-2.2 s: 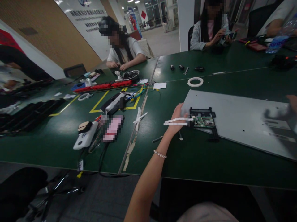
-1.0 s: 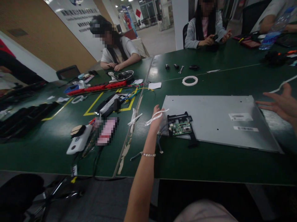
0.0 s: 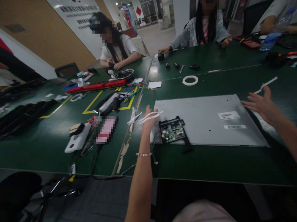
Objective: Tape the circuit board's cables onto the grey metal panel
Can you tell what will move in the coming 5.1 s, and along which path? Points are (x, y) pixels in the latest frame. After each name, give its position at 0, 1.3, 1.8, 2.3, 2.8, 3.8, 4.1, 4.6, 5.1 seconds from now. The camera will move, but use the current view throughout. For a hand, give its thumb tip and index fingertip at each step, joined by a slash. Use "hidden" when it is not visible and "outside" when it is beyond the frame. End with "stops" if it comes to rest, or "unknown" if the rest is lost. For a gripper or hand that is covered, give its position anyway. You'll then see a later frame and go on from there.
circuit board in black bracket with cables: (173, 132) (172, 132) (174, 130) (185, 124) (189, 118) (188, 119) (188, 119) (188, 118) (191, 117)
white tape strip: (265, 85) (257, 87) (256, 87) (255, 87) (254, 87) (254, 90) (256, 89) (254, 88) (253, 88)
white tape strip: (150, 114) (155, 134) (157, 136) (167, 124) (172, 121) (157, 117) (157, 117) (171, 123) (173, 121)
white tape strip: (148, 118) (148, 138) (152, 141) (163, 128) (168, 125) (155, 121) (156, 121) (166, 127) (169, 125)
left hand: (157, 110)/(150, 105) (171, 142)/(167, 113) (171, 144)/(170, 118) (180, 135)/(184, 109) (185, 129)/(187, 105) (164, 112)/(156, 103) (165, 111)/(158, 103) (185, 128)/(182, 106) (187, 128)/(185, 106)
right hand: (248, 101)/(261, 86) (239, 105)/(254, 87) (239, 105)/(253, 88) (239, 105)/(253, 88) (238, 106)/(252, 88) (238, 109)/(252, 90) (239, 107)/(254, 89) (238, 106)/(253, 88) (237, 107)/(251, 88)

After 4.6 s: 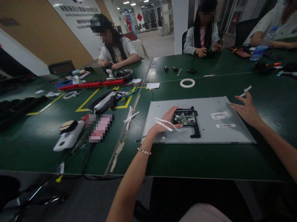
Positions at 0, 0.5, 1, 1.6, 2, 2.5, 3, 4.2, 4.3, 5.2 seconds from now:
white tape strip: (245, 91) (244, 91) (241, 91) (238, 92) (236, 95) (238, 95) (228, 101) (205, 125) (203, 125) (202, 124)
white tape strip: (168, 122) (170, 120) (170, 121) (171, 122) (171, 122) (168, 120) (167, 120) (181, 128) (181, 128) (186, 132)
white tape strip: (163, 125) (166, 124) (166, 125) (167, 125) (167, 126) (164, 124) (163, 124) (176, 134) (176, 134) (181, 138)
left hand: (181, 127)/(179, 106) (183, 127)/(182, 106) (183, 128)/(181, 106) (183, 127)/(183, 108) (183, 128)/(181, 105) (180, 118)/(177, 102) (179, 117)/(176, 101) (194, 128)/(192, 131) (195, 127)/(193, 129) (197, 126)/(193, 127)
right hand: (231, 108)/(245, 91) (230, 108)/(242, 91) (230, 108)/(241, 91) (229, 108)/(238, 91) (229, 108)/(236, 91) (237, 102)/(238, 96) (226, 108)/(226, 100) (206, 127)/(202, 124) (206, 126)/(204, 126) (207, 125)/(207, 127)

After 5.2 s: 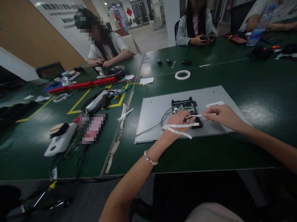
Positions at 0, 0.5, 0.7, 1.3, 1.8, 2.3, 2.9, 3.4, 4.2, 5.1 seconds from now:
white tape strip: (199, 115) (201, 116) (199, 117) (197, 118) (198, 119) (196, 120) stops
white tape strip: (182, 125) (180, 124) (180, 122) (182, 125) (184, 125) (183, 124) (179, 125) (183, 125) (193, 94) (193, 104)
white tape strip: (178, 132) (175, 130) (177, 128) (181, 131) (184, 131) (180, 130) (178, 131) (179, 131) (167, 116) (178, 112)
left hand: (193, 119)/(190, 120) (195, 117)/(193, 115) (194, 118)/(192, 122) (193, 118)/(188, 123) (193, 119)/(188, 123) (190, 121)/(182, 123) (190, 118)/(185, 123) (189, 118)/(185, 122) (173, 103)/(176, 101) (187, 104)/(190, 101)
right hand: (204, 116)/(205, 118) (204, 117)/(202, 118) (204, 117)/(203, 120) (202, 116)/(204, 119) (201, 119)/(206, 117) (207, 117)/(210, 114) (198, 123)/(195, 118) (197, 126)/(196, 126) (201, 98)/(200, 97) (198, 106)/(197, 105)

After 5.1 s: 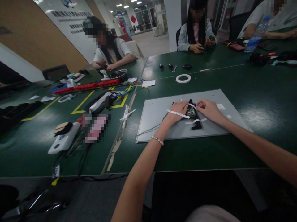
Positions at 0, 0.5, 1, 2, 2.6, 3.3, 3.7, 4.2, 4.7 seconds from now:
white tape strip: (178, 113) (179, 114) (178, 113) (176, 117) (177, 118) (188, 112) (184, 114) (187, 112) (196, 111)
left hand: (187, 105)/(190, 103) (187, 106)/(188, 102) (186, 106)/(188, 103) (183, 106)/(184, 99) (187, 107)/(187, 102) (182, 101)/(182, 110) (180, 107)/(180, 106) (176, 109)/(177, 107) (167, 104)/(167, 105)
right hand: (198, 108)/(197, 106) (197, 109)/(196, 107) (200, 111)/(200, 111) (193, 121)/(186, 121) (191, 124)/(182, 120) (198, 116)/(193, 114) (195, 120)/(190, 118) (196, 116)/(191, 114) (198, 113)/(194, 112)

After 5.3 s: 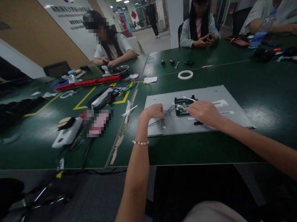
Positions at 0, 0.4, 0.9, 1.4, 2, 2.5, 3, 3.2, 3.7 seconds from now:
white tape strip: (182, 107) (167, 112) (167, 115) (167, 115) (167, 116) stops
left hand: (163, 118)/(163, 113) (160, 117)/(162, 109) (160, 117)/(164, 112) (164, 115)/(164, 112) (162, 109)/(162, 110) (160, 104)/(161, 106) (169, 119)/(167, 109) (172, 121)/(169, 108) (171, 108)/(167, 103)
right hand: (190, 111)/(187, 111) (176, 115)/(175, 117) (173, 121)/(172, 121) (169, 129)/(167, 122) (174, 139)/(172, 131) (209, 118)/(203, 109) (206, 119)/(199, 109) (213, 116)/(206, 103) (209, 132)/(197, 117)

